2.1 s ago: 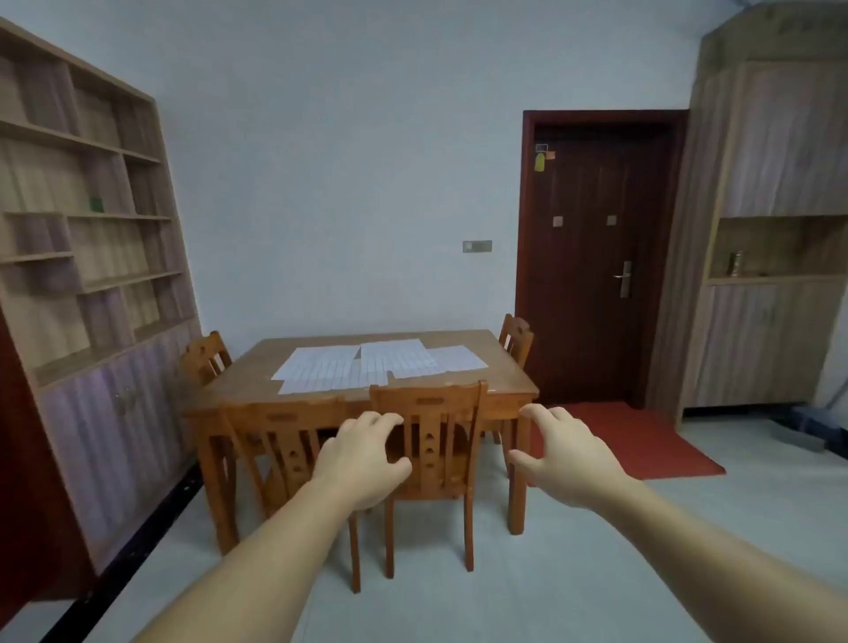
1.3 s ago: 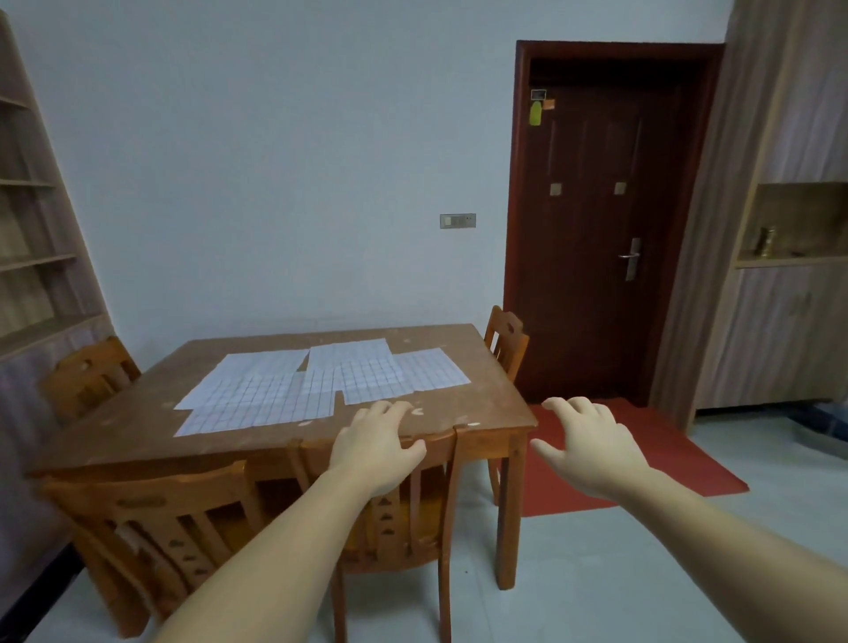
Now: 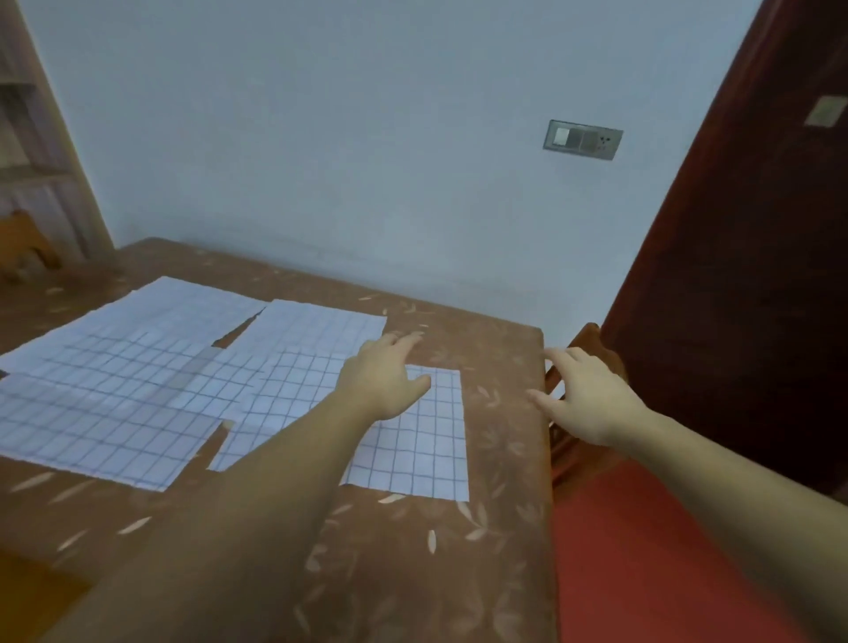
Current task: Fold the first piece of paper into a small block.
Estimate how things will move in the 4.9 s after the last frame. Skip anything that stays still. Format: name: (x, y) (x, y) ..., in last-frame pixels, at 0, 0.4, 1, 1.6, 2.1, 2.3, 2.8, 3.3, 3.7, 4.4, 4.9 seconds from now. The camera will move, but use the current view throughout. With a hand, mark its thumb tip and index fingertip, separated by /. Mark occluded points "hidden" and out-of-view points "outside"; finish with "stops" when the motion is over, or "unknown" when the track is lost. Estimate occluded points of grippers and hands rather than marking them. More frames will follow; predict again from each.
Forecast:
white grid-patterned sheet: (347, 419) (347, 419) (347, 419) (367, 417) (383, 419) (388, 422) (410, 463) (455, 490) (489, 518) (456, 506) (443, 508)
left hand: (428, 372)/(418, 333) (423, 396)/(402, 376) (439, 449)/(392, 433) (430, 450)/(401, 438) (453, 485)/(438, 459) (441, 482)/(440, 483) (440, 564)/(435, 574) (481, 595)/(469, 606) (503, 584)/(493, 618) (400, 542)/(390, 550) (388, 557)/(386, 571)
right hand: (523, 384)/(539, 345) (474, 385)/(472, 358) (435, 441)/(434, 410) (433, 431)/(427, 427) (454, 433)/(448, 427) (450, 461)/(447, 435) (491, 521)/(485, 517) (545, 507)/(563, 501) (565, 475)/(580, 472) (487, 440)/(486, 441) (453, 437)/(467, 442)

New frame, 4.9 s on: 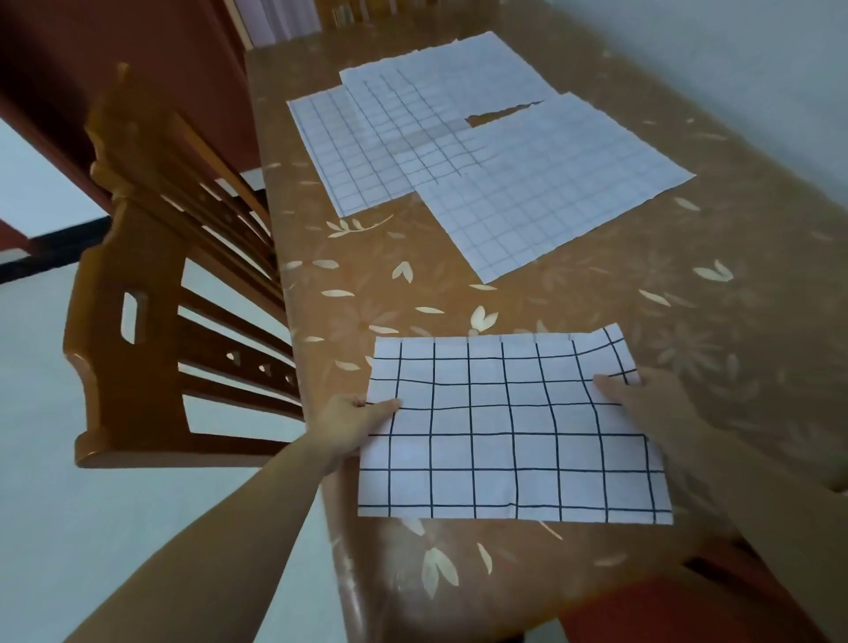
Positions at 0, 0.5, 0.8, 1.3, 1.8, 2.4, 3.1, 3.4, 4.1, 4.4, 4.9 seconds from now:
white grid-patterned sheet: (509, 427) (508, 422) (506, 422) (506, 418) (501, 421) (501, 421) (501, 421) (501, 421) (484, 437) (435, 458) (544, 448)
left hand: (402, 401)/(397, 410) (405, 400)/(393, 415) (404, 418)/(385, 422) (494, 456)/(485, 408) (474, 451)/(479, 407) (515, 468)/(506, 412) (436, 460)/(423, 407) (440, 462)/(425, 406) (535, 531)/(540, 523) (417, 556)/(436, 547) (439, 512)/(442, 520)
right hand: (594, 376)/(607, 397) (590, 373)/(602, 395) (590, 374)/(602, 393) (589, 369)/(613, 391) (482, 459)/(489, 419) (575, 472)/(585, 420) (574, 472)/(581, 419) (616, 533)/(607, 498) (575, 553)/(583, 523) (560, 544)/(535, 518) (605, 553)/(634, 564)

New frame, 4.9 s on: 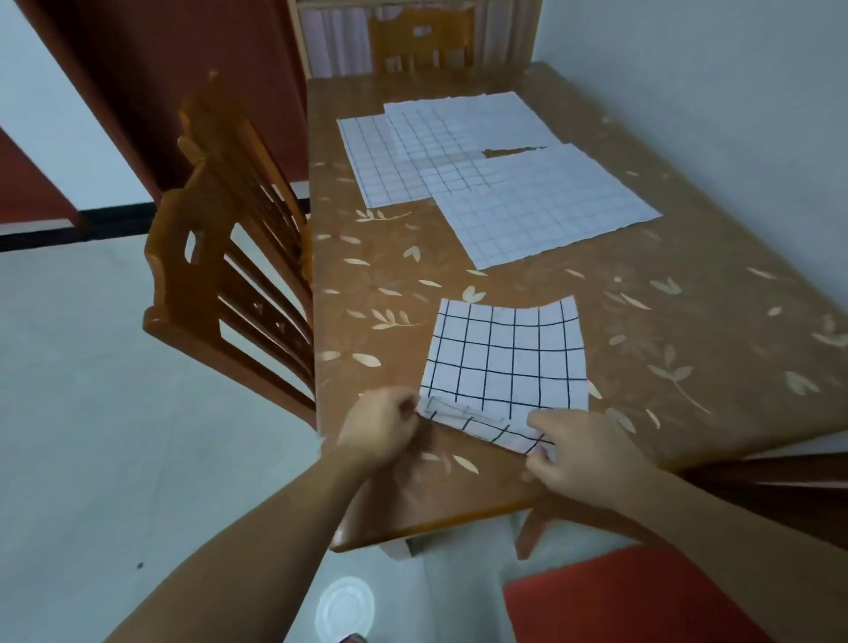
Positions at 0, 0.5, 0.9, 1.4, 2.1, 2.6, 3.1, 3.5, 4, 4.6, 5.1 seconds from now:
white grid-patterned sheet: (505, 371) (504, 405) (482, 400) (472, 388) (469, 379) (468, 380) (462, 378) (462, 378) (462, 378) (462, 378) (453, 373)
left hand: (415, 415)/(417, 422) (429, 413)/(429, 407) (418, 377)/(416, 382) (410, 377)/(406, 384) (399, 362)/(391, 360) (449, 389)/(461, 360) (444, 410)/(454, 360) (448, 392)/(460, 364) (491, 406)/(501, 378) (414, 394)/(422, 360) (373, 354)/(393, 347)
right hand: (540, 447)/(559, 445) (542, 405)/(546, 401) (539, 406)/(534, 401) (525, 366)/(529, 384) (535, 368)/(529, 378) (535, 363)/(540, 375) (415, 375)/(435, 345) (484, 400)/(501, 371) (499, 406)/(512, 377) (489, 400)/(511, 371) (411, 436)/(406, 438)

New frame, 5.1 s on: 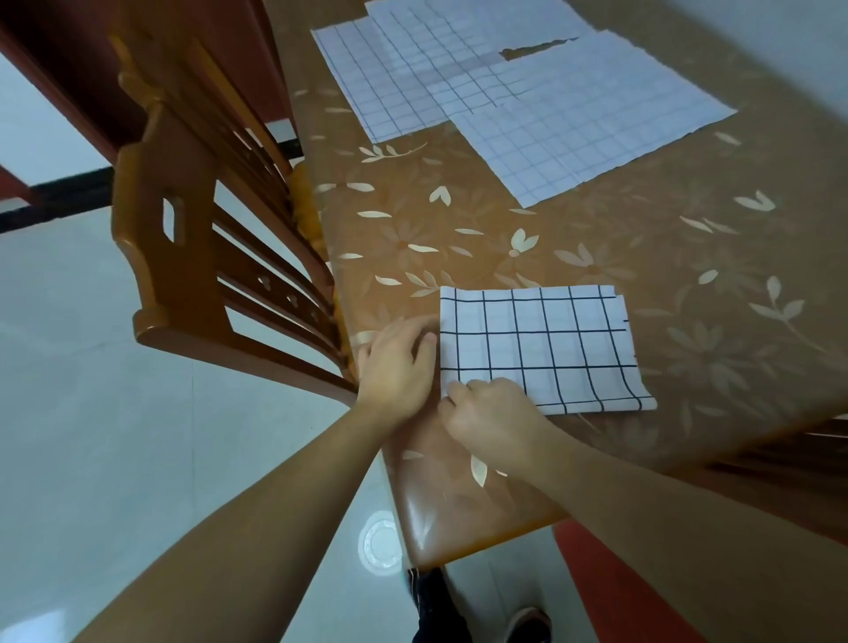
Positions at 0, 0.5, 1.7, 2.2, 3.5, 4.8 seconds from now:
white grid-patterned sheet: (537, 349) (557, 354) (599, 384) (586, 405) (543, 398) (536, 398)
left hand: (425, 332)/(446, 319) (456, 393)/(461, 390) (539, 438)/(533, 431) (513, 420)/(487, 437) (478, 408)/(460, 393) (531, 407)/(506, 344)
right hand: (485, 425)/(480, 428) (515, 415)/(512, 421) (652, 487)/(631, 443) (649, 422)/(638, 409) (594, 381)/(609, 393) (559, 397)/(565, 350)

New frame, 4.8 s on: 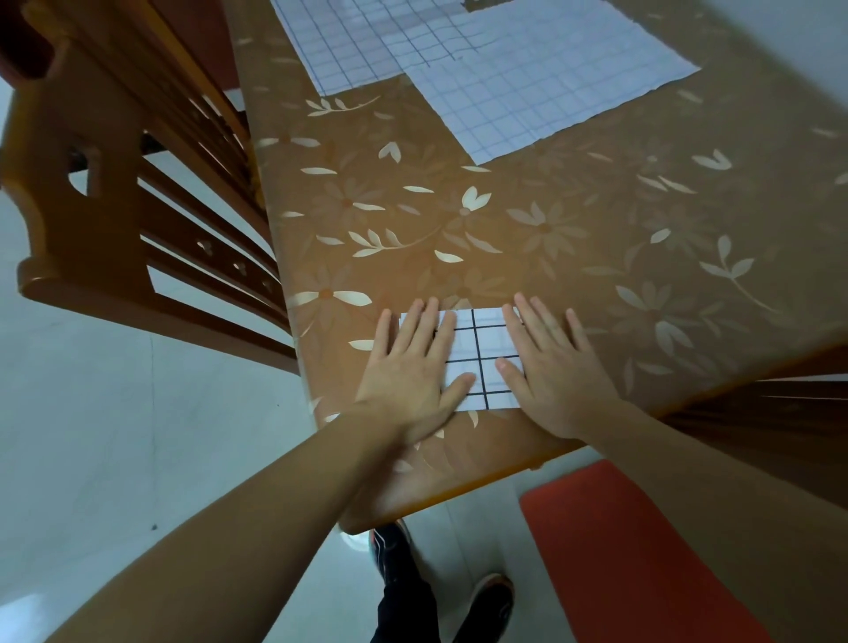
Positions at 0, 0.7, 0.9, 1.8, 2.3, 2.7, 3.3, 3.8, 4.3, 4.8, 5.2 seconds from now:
white grid-patterned sheet: (478, 358) (478, 358) (478, 358) (497, 345) (524, 345) (522, 372) (491, 388) (482, 383) (482, 383) (501, 383) (476, 349)
left hand: (470, 366)/(449, 304) (459, 376)/(445, 311) (459, 374)/(441, 309) (474, 349)/(443, 270) (500, 340)/(504, 347) (493, 376)/(500, 359) (443, 355)/(451, 334) (469, 400)/(459, 332) (468, 405)/(459, 328) (473, 356)/(472, 363) (436, 344)/(452, 352)
right hand: (502, 357)/(513, 311) (503, 357)/(512, 310) (518, 366)/(545, 321) (557, 327)/(550, 296) (562, 364)/(540, 364) (569, 387)/(535, 367) (536, 374)/(516, 370) (472, 391)/(481, 345) (512, 390)/(526, 342) (527, 356)/(522, 315) (506, 374)/(487, 356)

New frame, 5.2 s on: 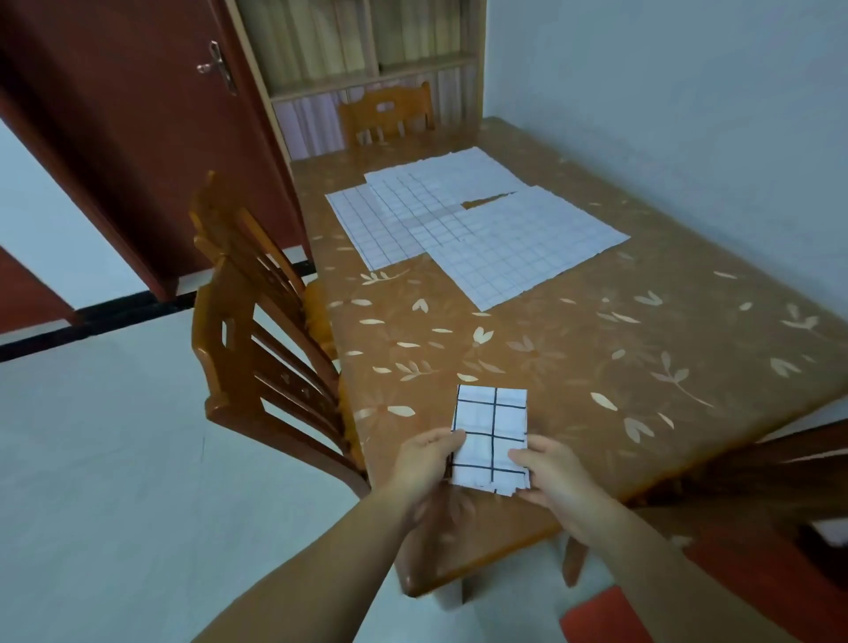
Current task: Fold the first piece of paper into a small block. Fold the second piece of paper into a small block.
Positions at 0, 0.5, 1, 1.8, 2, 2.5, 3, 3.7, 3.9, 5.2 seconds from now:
white grid-patterned sheet: (490, 439) (363, 401) (364, 315) (405, 377) (401, 379) (397, 387) stops
white grid-patterned sheet: (521, 244) (521, 244) (521, 244) (521, 244) (521, 244) (521, 244) (521, 244) (521, 244) (521, 244) (483, 292)
left hand: (464, 436)/(474, 441) (326, 400)/(339, 396) (326, 302)/(328, 314) (357, 354)/(376, 354) (358, 336)/(378, 333) (334, 221)/(354, 213) (367, 198)/(387, 191) (451, 263)/(469, 254) (452, 265)/(470, 254) (416, 271)/(426, 281)
right hand: (511, 454)/(497, 443) (373, 419)/(357, 405) (366, 329)/(360, 321) (386, 380)/(396, 382) (387, 368)/(406, 378) (365, 251)/(399, 243) (385, 229)/(418, 226) (446, 267)/(471, 271) (455, 268)/(465, 273) (386, 304)/(434, 294)

